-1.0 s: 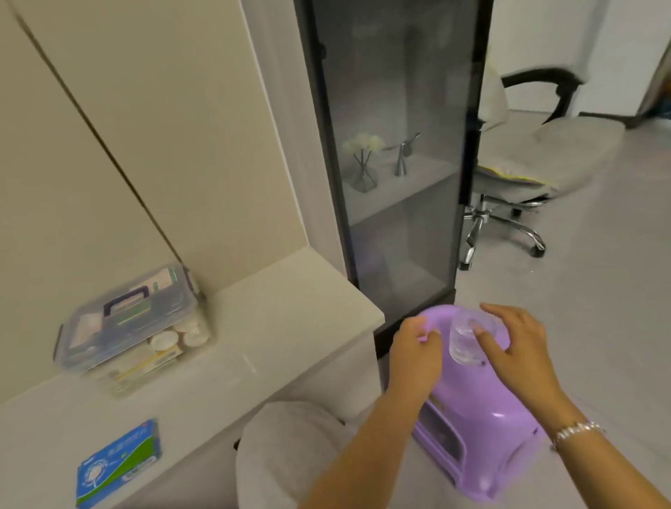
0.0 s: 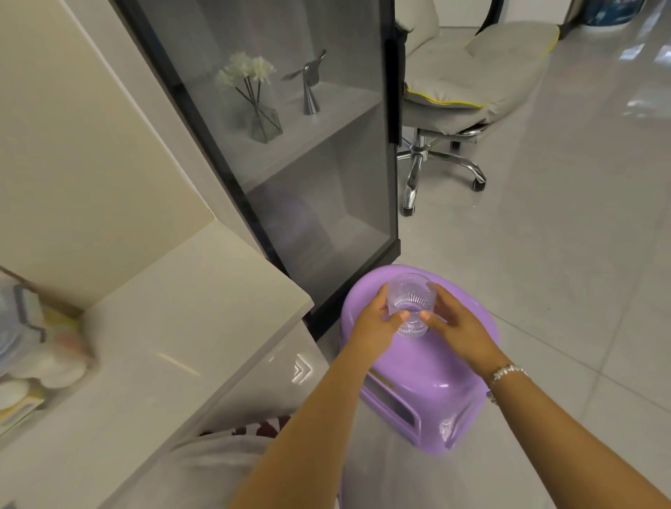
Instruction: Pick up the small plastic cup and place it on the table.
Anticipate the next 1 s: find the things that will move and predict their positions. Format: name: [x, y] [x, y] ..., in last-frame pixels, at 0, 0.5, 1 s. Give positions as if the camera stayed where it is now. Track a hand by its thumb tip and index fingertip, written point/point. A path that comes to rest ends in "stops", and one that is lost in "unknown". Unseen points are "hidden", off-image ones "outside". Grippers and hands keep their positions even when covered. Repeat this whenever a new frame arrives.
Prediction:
small clear ribbed plastic cup: [411, 305] [323, 287] outside
left hand: [407, 311]/[394, 284] [322, 287]/[322, 257] outside
right hand: [419, 311]/[422, 283] [334, 283]/[329, 249] outside

